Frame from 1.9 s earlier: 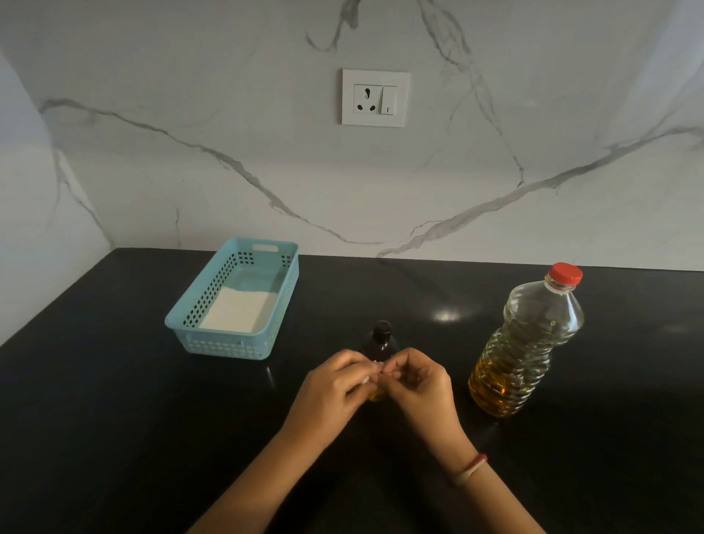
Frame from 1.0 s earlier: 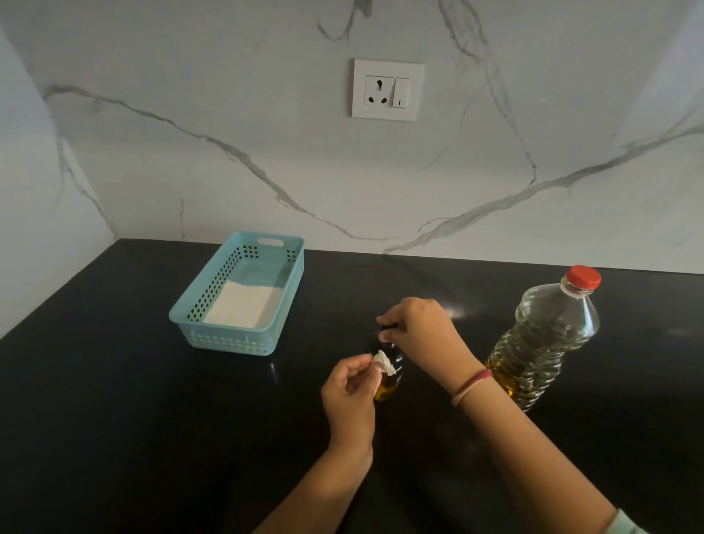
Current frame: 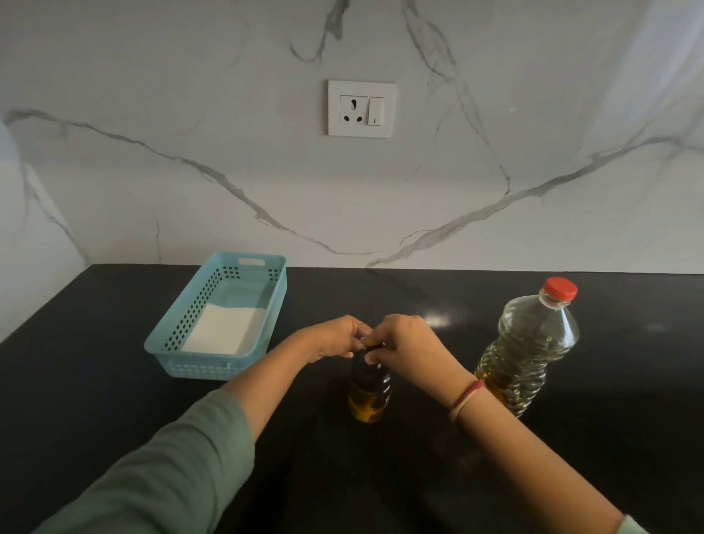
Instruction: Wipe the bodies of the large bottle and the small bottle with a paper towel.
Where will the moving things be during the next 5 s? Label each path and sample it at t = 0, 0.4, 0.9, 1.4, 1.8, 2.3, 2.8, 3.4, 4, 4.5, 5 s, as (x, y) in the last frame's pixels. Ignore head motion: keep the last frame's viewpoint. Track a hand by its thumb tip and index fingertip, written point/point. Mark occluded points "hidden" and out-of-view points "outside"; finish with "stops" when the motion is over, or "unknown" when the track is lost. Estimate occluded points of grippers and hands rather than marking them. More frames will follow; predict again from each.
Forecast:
small crumpled white paper towel: (354, 355) (353, 357) (353, 379) (350, 387) (380, 382) (360, 396) (384, 391) (391, 363) hidden hidden hidden
left hand: (362, 354)/(381, 360) (355, 363)/(367, 348) (351, 387)/(350, 372) (347, 395)/(347, 383) (329, 371)/(339, 357) (378, 370)/(371, 354) stops
right hand: (364, 355)/(355, 341) (365, 352)/(357, 339) (367, 352)/(358, 337) (374, 360)/(370, 325) (382, 385)/(378, 372) (364, 402)/(360, 389) (392, 397)/(388, 393) (393, 369)/(376, 356) (384, 412)/(389, 366) (382, 413)/(375, 374) (383, 406)/(371, 376)

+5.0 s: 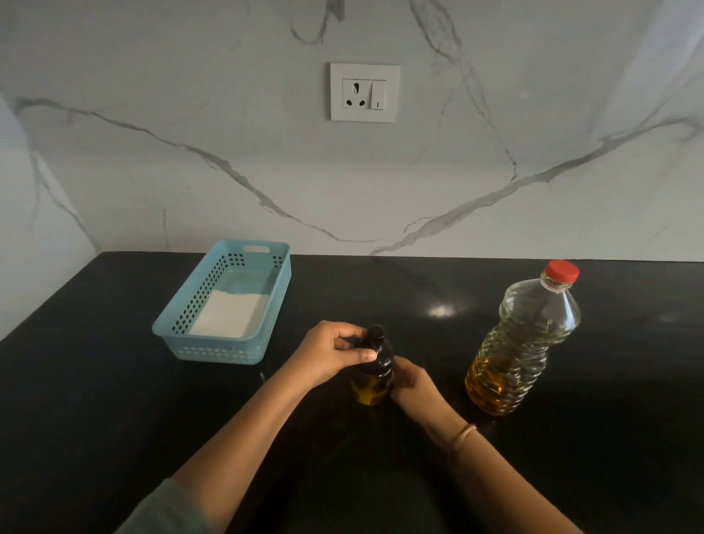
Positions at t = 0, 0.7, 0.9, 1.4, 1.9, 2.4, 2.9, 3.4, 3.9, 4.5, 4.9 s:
small crumpled white paper towel: hidden hidden hidden (356, 338) (362, 336) (356, 339) (356, 345) (354, 345) (348, 354) (341, 364) (345, 368)
left hand: (375, 355)/(377, 335) (374, 355)/(375, 333) (375, 354)/(368, 321) (374, 353)/(356, 312) (374, 352)/(357, 313) (374, 351)/(354, 313) (375, 350)/(348, 328) (376, 352)/(371, 339) (356, 341)/(369, 351) (339, 366)/(341, 355) (348, 372)/(348, 360)
right hand: (384, 389)/(373, 360) (392, 363)/(377, 349) (400, 317)/(363, 339) (409, 300)/(359, 337) (415, 306)/(364, 341) (405, 296)/(355, 346) (393, 303)/(351, 348) (386, 300)/(361, 336) (372, 335)/(354, 324) stops

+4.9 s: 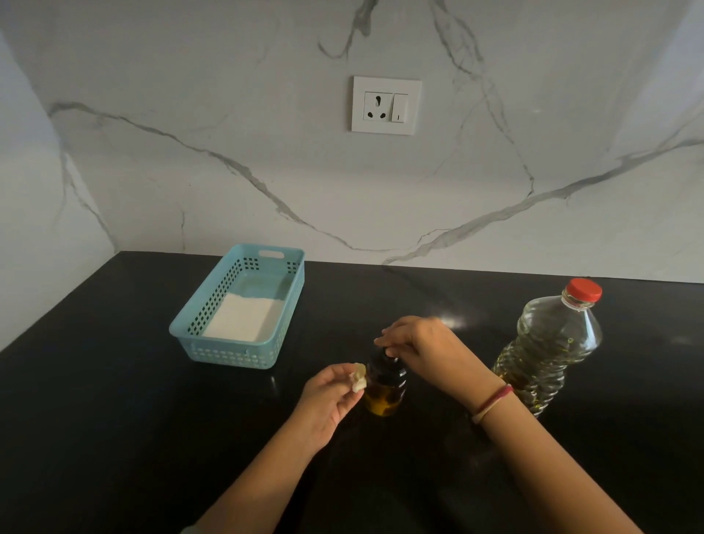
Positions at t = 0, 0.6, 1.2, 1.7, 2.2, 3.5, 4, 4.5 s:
small crumpled white paper towel: (357, 378) (367, 356) (363, 366) (361, 380) (363, 398) (379, 386) (381, 386) (378, 404)
left hand: (360, 382)/(360, 369) (370, 361)/(379, 347) (364, 330)/(398, 354) (350, 362)/(379, 368) (362, 399)/(362, 381) (375, 388)/(369, 374) (380, 391)/(374, 376) (378, 408)/(369, 391)

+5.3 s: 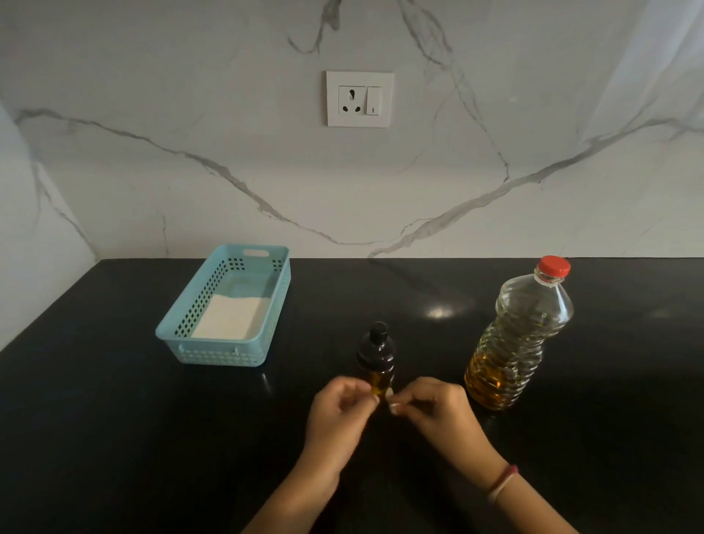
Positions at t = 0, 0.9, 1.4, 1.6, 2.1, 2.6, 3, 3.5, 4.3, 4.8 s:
small crumpled white paper towel: (387, 395) (376, 401) (372, 389) (374, 400) (380, 397) (389, 384) (397, 367) (398, 364) (396, 367) (382, 347)
left hand: (374, 396)/(371, 384) (387, 347)/(383, 331) stops
right hand: (394, 410)/(385, 403) (381, 418)/(373, 408) (378, 395)/(375, 396) (378, 409)/(374, 406) (381, 402)/(381, 393) (394, 389)/(402, 368) (402, 370)/(408, 351) (402, 367)/(407, 347) (399, 366)/(396, 349) (391, 343)/(383, 332)

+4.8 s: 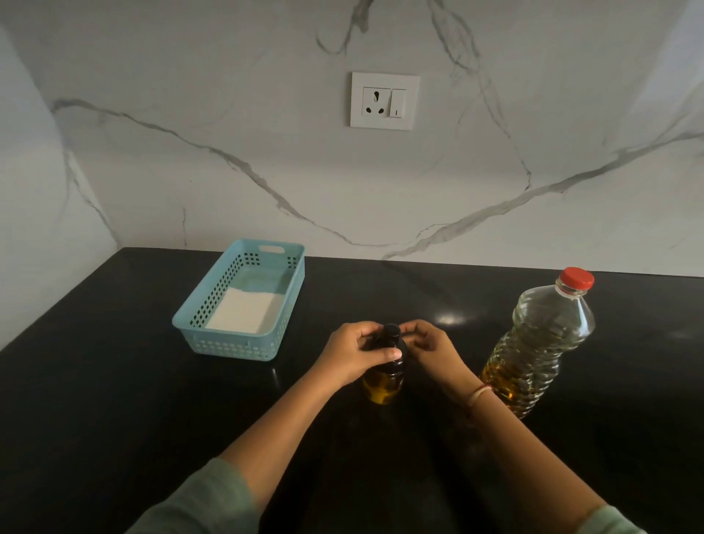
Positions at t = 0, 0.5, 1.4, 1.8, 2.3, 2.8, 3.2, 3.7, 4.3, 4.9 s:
small crumpled white paper towel: (392, 349) (379, 329) (379, 327) (395, 309) (404, 325) (403, 345) (385, 354) (362, 351) (393, 360) (378, 362)
left hand: (399, 354)/(394, 333) (398, 354)/(382, 303) (399, 356)/(381, 312) (400, 353)/(392, 327) (388, 366)/(378, 332) (388, 366)/(380, 328) (387, 372)/(381, 330) (384, 368)/(377, 325) (391, 363)/(377, 327) (381, 356)/(388, 352)
right hand: (402, 346)/(395, 334) (391, 329)/(397, 312) (388, 329)/(387, 314) (407, 308)/(405, 297) (413, 323)/(406, 308) (411, 356)/(402, 345) (392, 364)/(389, 353) (368, 353)/(364, 345) (402, 363)/(405, 338) (385, 368)/(379, 348)

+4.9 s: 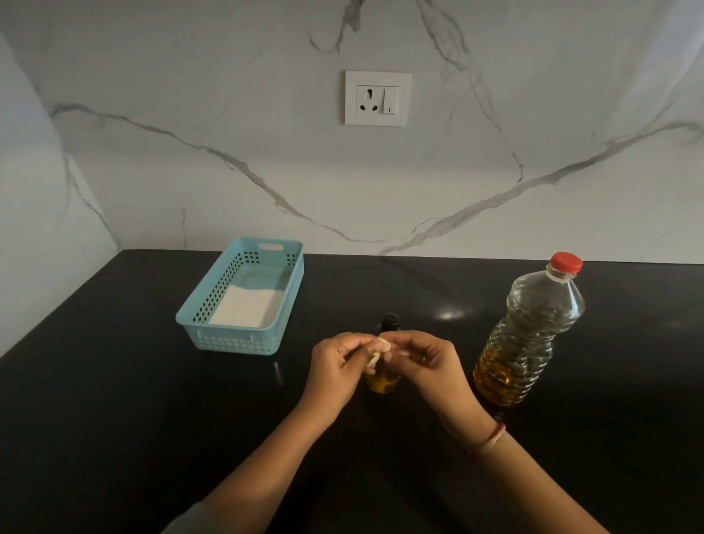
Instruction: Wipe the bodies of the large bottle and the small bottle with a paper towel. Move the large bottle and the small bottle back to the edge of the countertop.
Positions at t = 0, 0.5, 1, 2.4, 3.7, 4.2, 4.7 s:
small crumpled white paper towel: (378, 350) (386, 325) hidden (451, 230) (506, 252) (630, 245) outside
left hand: (381, 344)/(387, 340) (381, 323)/(396, 308) (411, 278)/(425, 259) (455, 229)/(448, 214) (498, 242)/(496, 203) (627, 226)/(633, 224) outside
right hand: (385, 356)/(379, 337) (385, 338)/(382, 310) (445, 277)/(420, 256) (464, 228)/(449, 210) (509, 236)/(490, 224) (633, 228)/(598, 234) outside

